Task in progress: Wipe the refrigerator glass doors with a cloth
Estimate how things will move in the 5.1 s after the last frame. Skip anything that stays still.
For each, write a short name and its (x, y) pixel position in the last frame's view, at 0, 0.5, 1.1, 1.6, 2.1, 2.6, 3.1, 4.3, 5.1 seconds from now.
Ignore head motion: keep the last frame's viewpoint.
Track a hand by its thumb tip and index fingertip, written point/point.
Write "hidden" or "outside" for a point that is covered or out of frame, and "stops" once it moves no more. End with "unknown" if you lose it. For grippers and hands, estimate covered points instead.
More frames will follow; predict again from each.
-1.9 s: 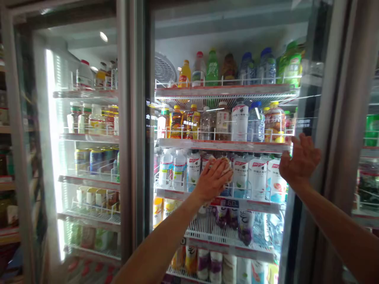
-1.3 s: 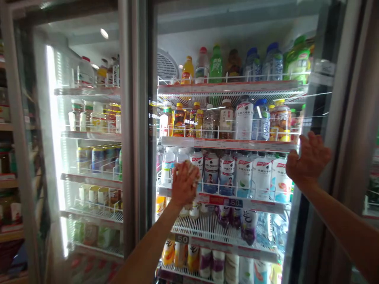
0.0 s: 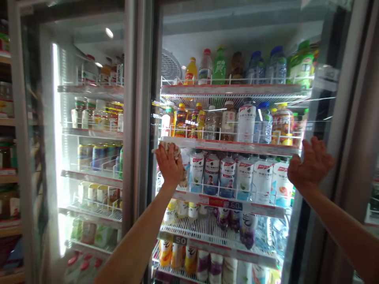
crumpled beige cloth: (171, 155) (168, 148) (183, 138) (192, 136) (227, 142) (212, 138) (310, 127) (276, 137) (232, 159)
left hand: (179, 155)/(173, 144) (174, 144)/(168, 133) (189, 136)/(184, 123) (198, 136)/(196, 123) (227, 149)/(235, 134) (208, 150)/(207, 131) (189, 142)/(179, 127) unknown
right hand: (292, 157)/(303, 140) (293, 157)/(303, 141) (293, 157)/(302, 140) (293, 157)/(302, 140) (294, 157)/(301, 141) (206, 148)/(204, 133) (293, 128)/(311, 111) (276, 141)/(273, 129) (229, 174)/(224, 162)

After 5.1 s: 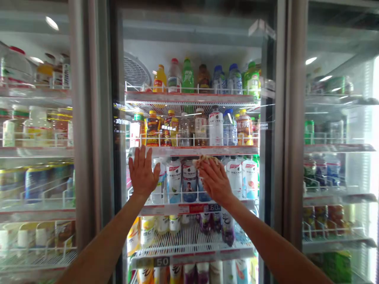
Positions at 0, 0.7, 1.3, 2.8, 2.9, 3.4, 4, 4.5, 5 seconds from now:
crumpled beige cloth: (207, 165) (253, 166) (247, 170) (221, 196) (255, 189) (220, 201) (256, 193) (225, 194) (209, 197)
left hand: (159, 165)/(151, 150) (159, 175)/(151, 160) (159, 175)/(151, 161) unknown
right hand: (205, 179)/(199, 169) (238, 175)/(239, 163) (237, 178)/(240, 165) (219, 208)/(215, 195) (242, 199)/(247, 185) (218, 215)/(213, 202) (244, 202)/(249, 187) (221, 207)/(219, 194) (205, 213)/(200, 201)

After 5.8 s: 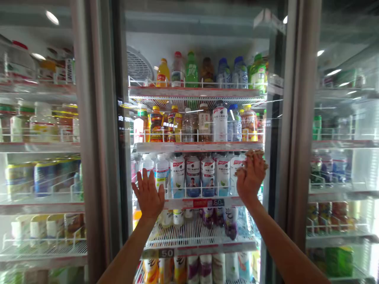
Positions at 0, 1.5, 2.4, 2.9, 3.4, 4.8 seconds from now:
crumpled beige cloth: (253, 161) (217, 149) (206, 200) (193, 195) (187, 171) (238, 134)
left hand: (161, 183)/(151, 171) (161, 184)/(152, 172) (164, 200)/(158, 185) (160, 217)/(159, 201) (151, 220)/(152, 202) (161, 196)/(156, 182)
right hand: (241, 169)/(247, 155) (211, 164)/(209, 151) (209, 214)/(198, 206) (196, 208)/(185, 201) (187, 188)/(177, 177) (226, 150)/(226, 135)

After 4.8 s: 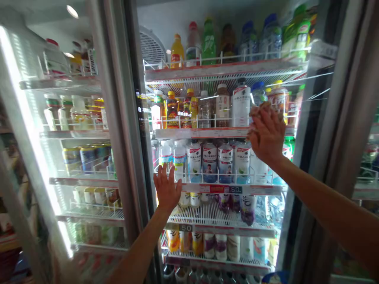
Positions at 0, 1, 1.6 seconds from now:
crumpled beige cloth: (264, 116) (303, 83) (266, 148)
left hand: (179, 179)/(174, 166) (189, 146)/(186, 131) (258, 127)/(254, 107)
right hand: (247, 135)/(248, 118) (287, 89)/(298, 64) (280, 110)/(294, 84)

